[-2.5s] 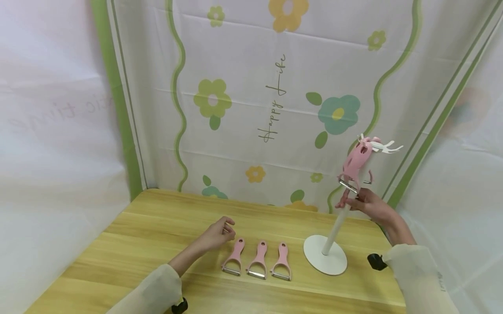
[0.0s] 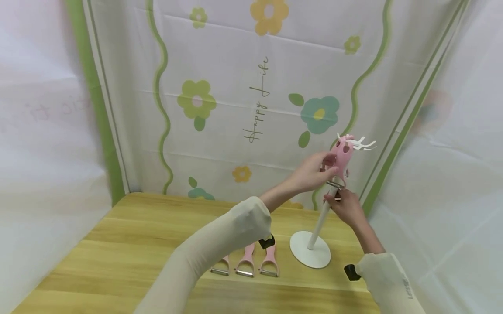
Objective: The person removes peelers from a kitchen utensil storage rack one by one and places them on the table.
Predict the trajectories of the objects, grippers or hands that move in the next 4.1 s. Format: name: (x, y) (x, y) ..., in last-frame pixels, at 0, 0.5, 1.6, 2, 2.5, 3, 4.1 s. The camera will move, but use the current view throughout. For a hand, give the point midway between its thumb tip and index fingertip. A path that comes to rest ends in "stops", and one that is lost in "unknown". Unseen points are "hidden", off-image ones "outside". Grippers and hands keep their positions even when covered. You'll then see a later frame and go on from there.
pink peeler: (341, 162) (343, 163) (328, 169) (308, 185) (277, 204) (255, 219) (217, 233)
left hand: (340, 163) (343, 161) (331, 171) (311, 187) (279, 206) (258, 220) (217, 234)

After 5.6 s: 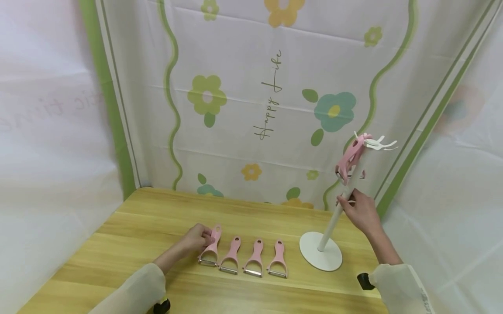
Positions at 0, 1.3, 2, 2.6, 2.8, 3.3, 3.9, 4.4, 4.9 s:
pink peeler: (350, 160) (350, 160) (350, 160) (350, 160) (350, 160) (357, 161) (358, 165) (360, 159) (344, 163)
left hand: (213, 245) (210, 229) (220, 211) (292, 196) (314, 187) (353, 163) (362, 159) (364, 154) (347, 159)

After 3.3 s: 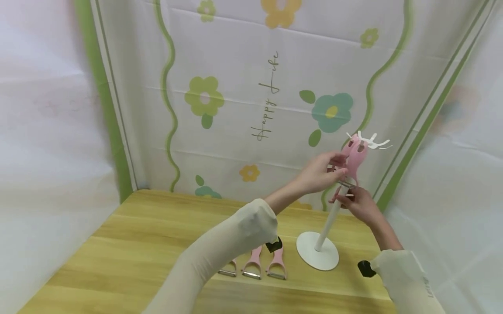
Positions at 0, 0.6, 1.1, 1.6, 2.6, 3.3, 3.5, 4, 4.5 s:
pink peeler: (354, 162) (355, 166) (357, 160) (342, 164) (289, 195) (255, 217) (250, 222) (234, 230) (218, 236)
left hand: (350, 164) (359, 160) (361, 155) (344, 160) (290, 195) (256, 216) (250, 221) (234, 230) (219, 234)

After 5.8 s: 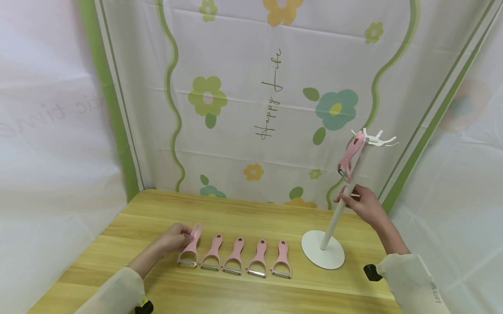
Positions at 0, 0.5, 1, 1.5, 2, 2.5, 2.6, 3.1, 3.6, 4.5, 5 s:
left hand: (192, 242) (192, 245) (194, 246) (193, 237) (203, 224) (252, 210) (258, 207) (286, 193) (315, 185) (348, 156) (355, 157)

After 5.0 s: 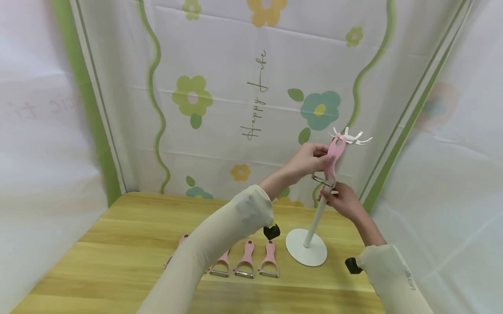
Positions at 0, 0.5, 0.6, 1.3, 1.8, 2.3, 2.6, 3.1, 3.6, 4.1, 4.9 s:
pink peeler: (332, 161) (326, 159) (322, 159) (294, 174) (285, 183) (265, 193) (253, 198) (231, 206) (215, 217) (196, 229) (171, 239)
left hand: (337, 156) (329, 155) (325, 157) (297, 174) (288, 185) (268, 195) (256, 201) (233, 206) (217, 218) (196, 232) (172, 239)

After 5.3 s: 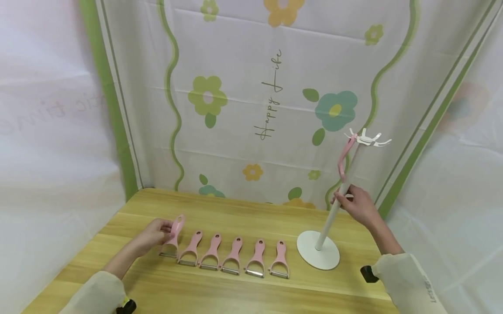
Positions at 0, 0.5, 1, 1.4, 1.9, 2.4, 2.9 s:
pink peeler: (173, 236) (171, 244) (173, 245) (173, 246) (174, 250) stops
left hand: (173, 237) (170, 241) (171, 244) (173, 240) (213, 219) (312, 171) (349, 148)

